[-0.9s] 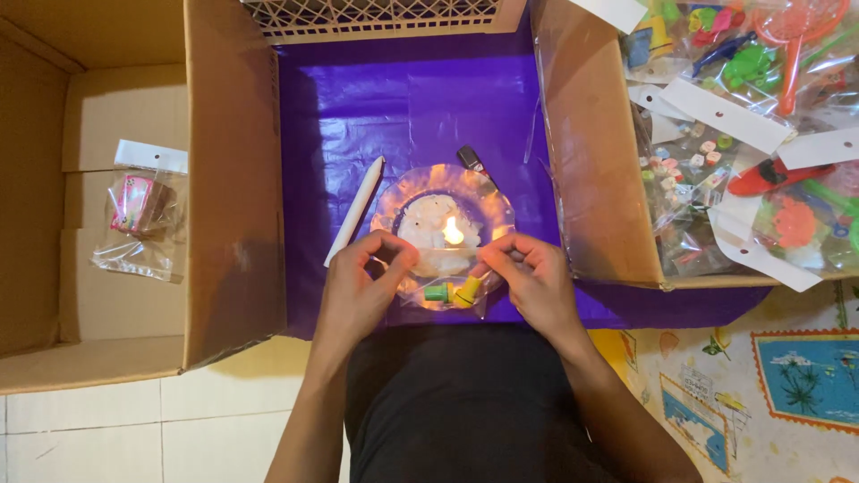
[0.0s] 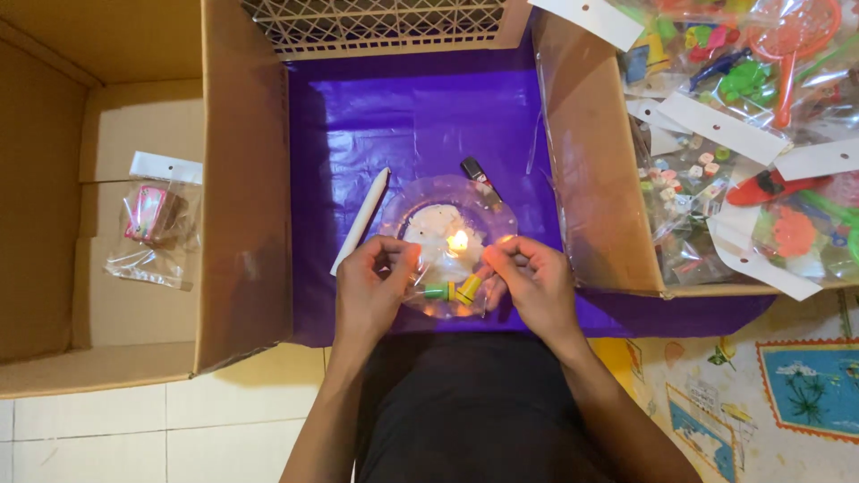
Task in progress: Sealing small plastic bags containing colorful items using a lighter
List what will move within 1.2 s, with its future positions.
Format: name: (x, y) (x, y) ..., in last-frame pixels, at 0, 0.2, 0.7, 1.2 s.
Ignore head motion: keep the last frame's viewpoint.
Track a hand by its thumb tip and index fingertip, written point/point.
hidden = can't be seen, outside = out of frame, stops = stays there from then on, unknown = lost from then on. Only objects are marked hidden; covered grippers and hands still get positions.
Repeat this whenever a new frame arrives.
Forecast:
small clear plastic bag with green and yellow toys: (450, 283) (460, 289) (452, 335) (471, 325)
left hand: (417, 251)/(414, 254) (431, 257)/(427, 262) (457, 319)/(453, 314) (457, 314)/(468, 307)
right hand: (486, 251)/(481, 262) (501, 257)/(495, 265) (471, 302)/(466, 310) (481, 307)/(467, 301)

